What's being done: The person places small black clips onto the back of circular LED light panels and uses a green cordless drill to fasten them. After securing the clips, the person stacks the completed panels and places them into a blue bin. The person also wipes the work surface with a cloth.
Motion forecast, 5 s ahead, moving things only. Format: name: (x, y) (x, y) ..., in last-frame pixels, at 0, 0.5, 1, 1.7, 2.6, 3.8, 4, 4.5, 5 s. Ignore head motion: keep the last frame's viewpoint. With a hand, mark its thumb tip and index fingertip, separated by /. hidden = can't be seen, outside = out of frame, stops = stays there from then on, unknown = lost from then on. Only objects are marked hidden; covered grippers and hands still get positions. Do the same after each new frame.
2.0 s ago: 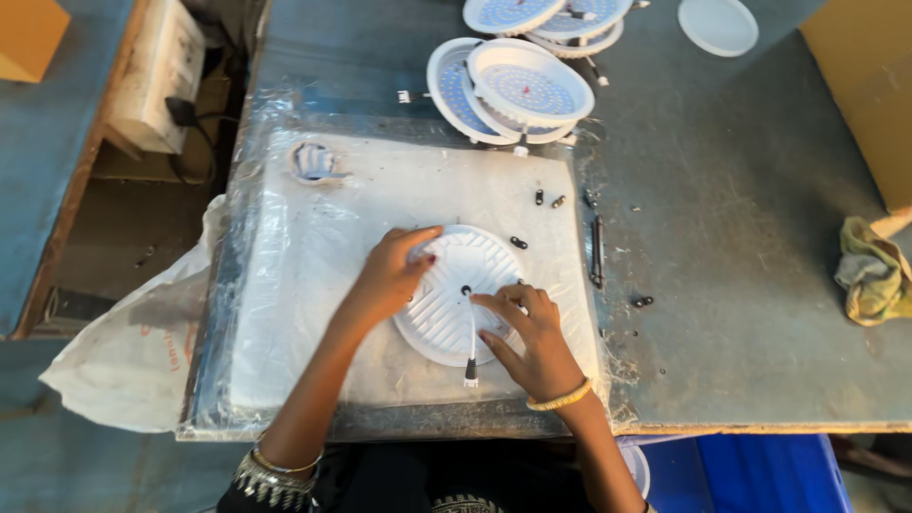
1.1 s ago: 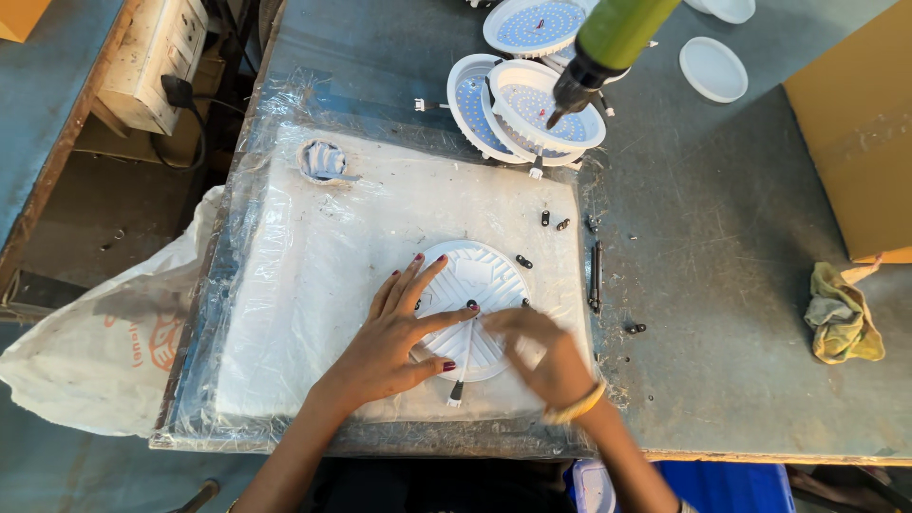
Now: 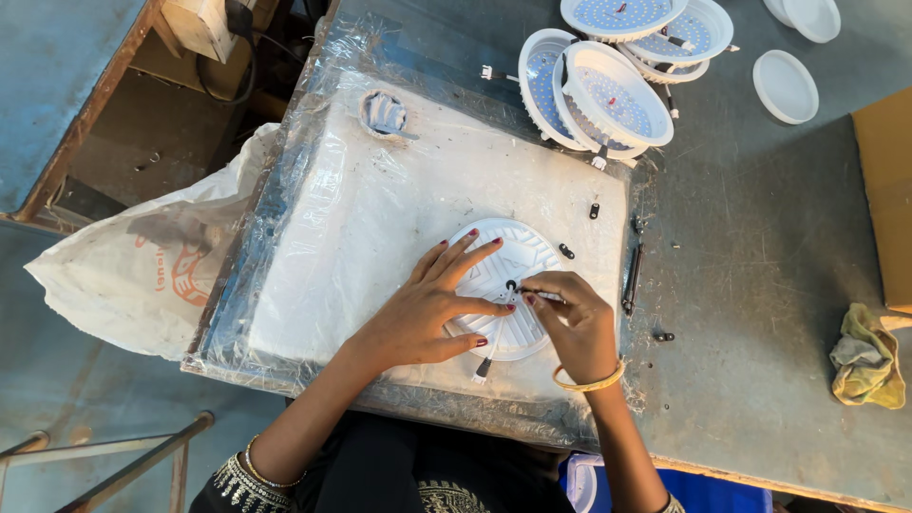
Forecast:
green electric screwdriver: outside outside outside outside (736, 303) (698, 274) (699, 281) (705, 307) (695, 275)
small black clip: (524, 291) (511, 288) (512, 295) stops
left hand: (480, 349)/(507, 321) (482, 325)/(500, 311) (503, 302)/(503, 296) (503, 304)/(498, 296) (507, 310)/(507, 299) (505, 309)/(504, 299) (505, 310)/(504, 299) (487, 285)/(508, 275) (475, 274)/(500, 253)
right hand: (530, 299)/(525, 279) (526, 309)/(516, 292) (535, 306)/(523, 295) outside (741, 336)/(662, 280) (703, 307)/(625, 260) (706, 313)/(634, 258) (606, 270)/(646, 260) (585, 256)/(611, 249)

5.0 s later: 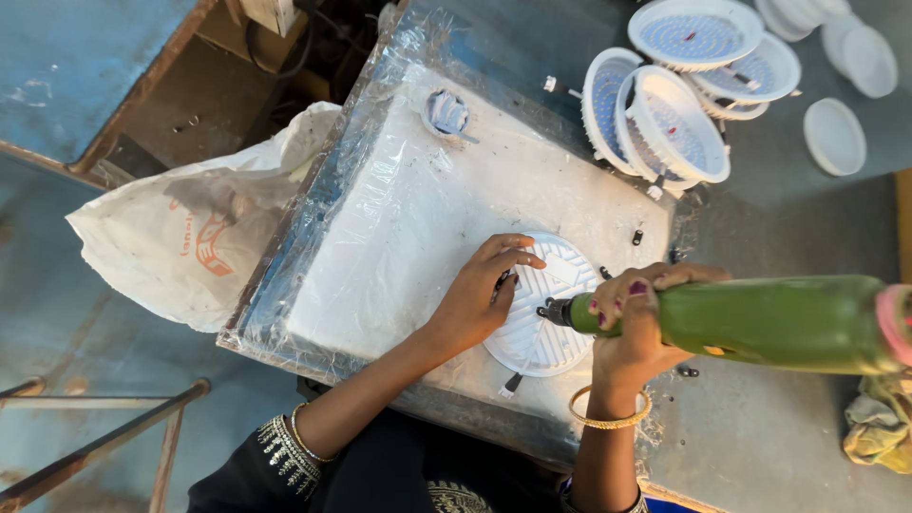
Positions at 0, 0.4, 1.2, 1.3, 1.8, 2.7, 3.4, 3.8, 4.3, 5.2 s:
round white LED panel: (542, 304) (541, 304) (541, 304) (541, 305) (532, 302) (578, 298) (670, 80) (707, 119) stops
round white LED panel: hidden hidden hidden hidden hidden hidden hidden outside (571, 507) (529, 496)
green electric screwdriver: (741, 319) (775, 305) (748, 334) (742, 315) (825, 188) outside outside outside outside hidden
left hand: (509, 284)/(538, 267) (509, 280)/(536, 269) (508, 282)/(536, 271) (508, 279)/(534, 270) (525, 345)/(511, 321) (578, 257)/(556, 252) (409, 268)/(418, 263) (428, 287)/(429, 273) (457, 288)/(452, 287) unknown
right hand: (638, 286)/(666, 282) (675, 285)/(705, 281) (645, 299)/(681, 294) (647, 295)/(683, 287) (761, 221)/(783, 202) (576, 330)/(593, 281) (724, 108)/(691, 111) (764, 225)/(711, 185) (617, 339)/(625, 321) (551, 508)/outside

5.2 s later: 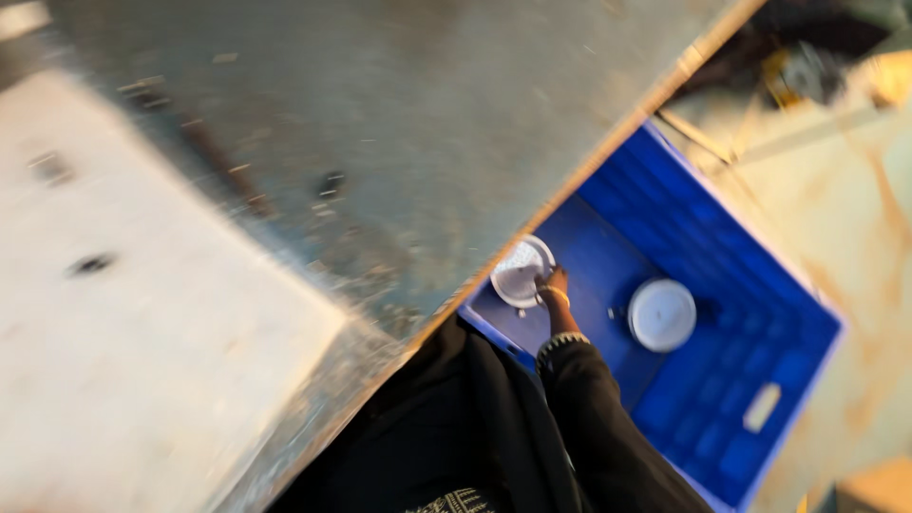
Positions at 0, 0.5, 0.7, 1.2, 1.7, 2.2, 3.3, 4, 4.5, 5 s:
round white LED panel: (522, 271) (517, 274) (521, 269) (648, 274) (35, 309) (225, 381) (217, 350) (177, 375) (128, 394) (162, 371)
right hand: (534, 266)/(551, 256) (531, 280)/(544, 278) (538, 270)/(541, 270) (658, 273)/(660, 256) (100, 303)/(89, 296) (272, 485)/(259, 464) (243, 325)/(216, 296) (210, 340)/(194, 302) (164, 397)/(128, 382) (199, 365)/(159, 379)

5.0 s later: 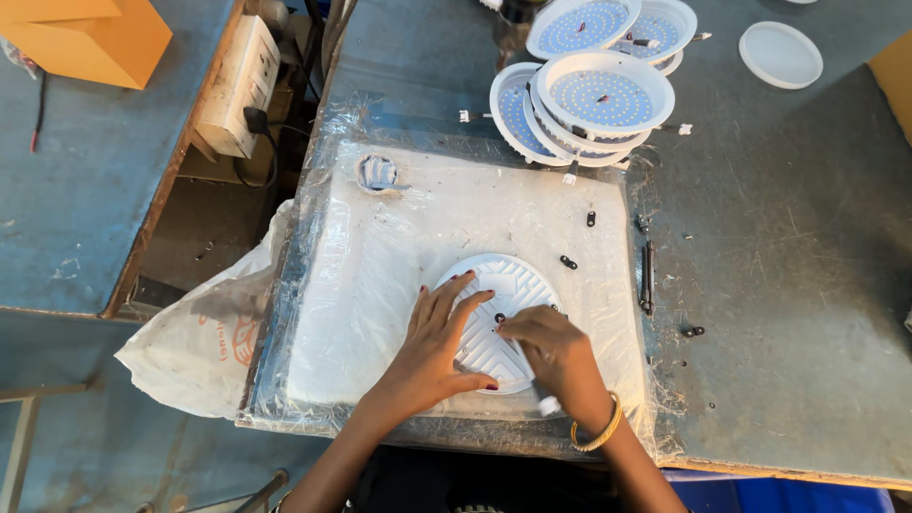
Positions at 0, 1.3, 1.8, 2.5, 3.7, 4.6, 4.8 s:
green electric screwdriver: (519, 14) (519, 14) (519, 14) (519, 14) (519, 14) (519, 14) outside
small black clip: (590, 218) (592, 220) (568, 261) (509, 318) (502, 329) (509, 330) (513, 330)
left hand: (499, 390)/(490, 294) (495, 397)/(502, 347) (498, 397)/(506, 351) (500, 396)/(506, 356) (501, 341)/(501, 328) stops
right hand: (518, 341)/(504, 327) (604, 226)/(601, 212) (577, 273)/(572, 260) (527, 331)/(516, 313) (531, 342)/(516, 332) outside outside

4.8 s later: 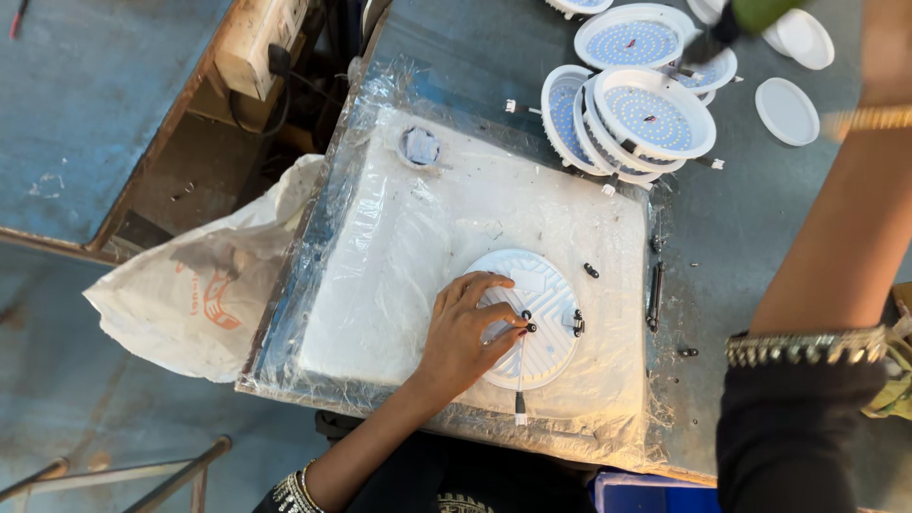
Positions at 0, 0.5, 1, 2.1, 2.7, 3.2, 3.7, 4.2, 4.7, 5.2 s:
green electric screwdriver: (748, 14) (746, 312) (728, 329) (712, 322) (699, 312) (693, 329) (713, 300) (715, 317) (708, 321) (693, 282)
left hand: (516, 336)/(514, 329) (523, 339)/(519, 334) (526, 344)/(521, 335) (529, 343)/(525, 333) (525, 344)/(523, 333) (518, 338)/(522, 324) (496, 303)/(502, 269) (497, 304)/(502, 273) (496, 305)/(501, 272) (504, 311)/(511, 291)
right hand: outside (854, 395)/(705, 314) (777, 393)/(668, 316) (737, 373)/(663, 305) (743, 367)/(654, 302) (626, 312)/(636, 300) (635, 285)/(658, 278) (625, 292)/(646, 288) (596, 302)/(621, 284) (607, 275)/(634, 263)

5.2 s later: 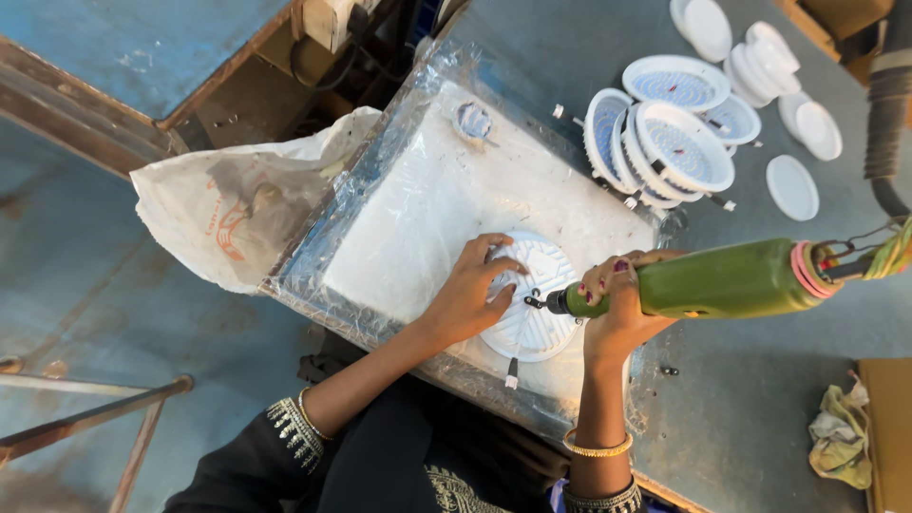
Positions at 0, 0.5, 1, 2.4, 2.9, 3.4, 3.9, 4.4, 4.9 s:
green electric screwdriver: (698, 284) (706, 274) (695, 273) (713, 280) (699, 302) (713, 289) (708, 289) (696, 307) (701, 289)
left hand: (510, 294)/(521, 276) (513, 305)/(520, 292) (514, 306)/(521, 294) (527, 316)/(525, 308) (529, 317)/(526, 308) (515, 303)/(524, 298) (515, 301)/(524, 298) (510, 299)/(524, 295) (509, 296)/(522, 291)
right hand: (621, 267)/(648, 261) (716, 309)/(646, 262) (717, 314)/(627, 264) (733, 315)/(642, 274) (689, 325)/(634, 280) (737, 331)/(649, 277) (736, 331)/(646, 282) (627, 281)/(664, 273) (626, 265)/(646, 267)

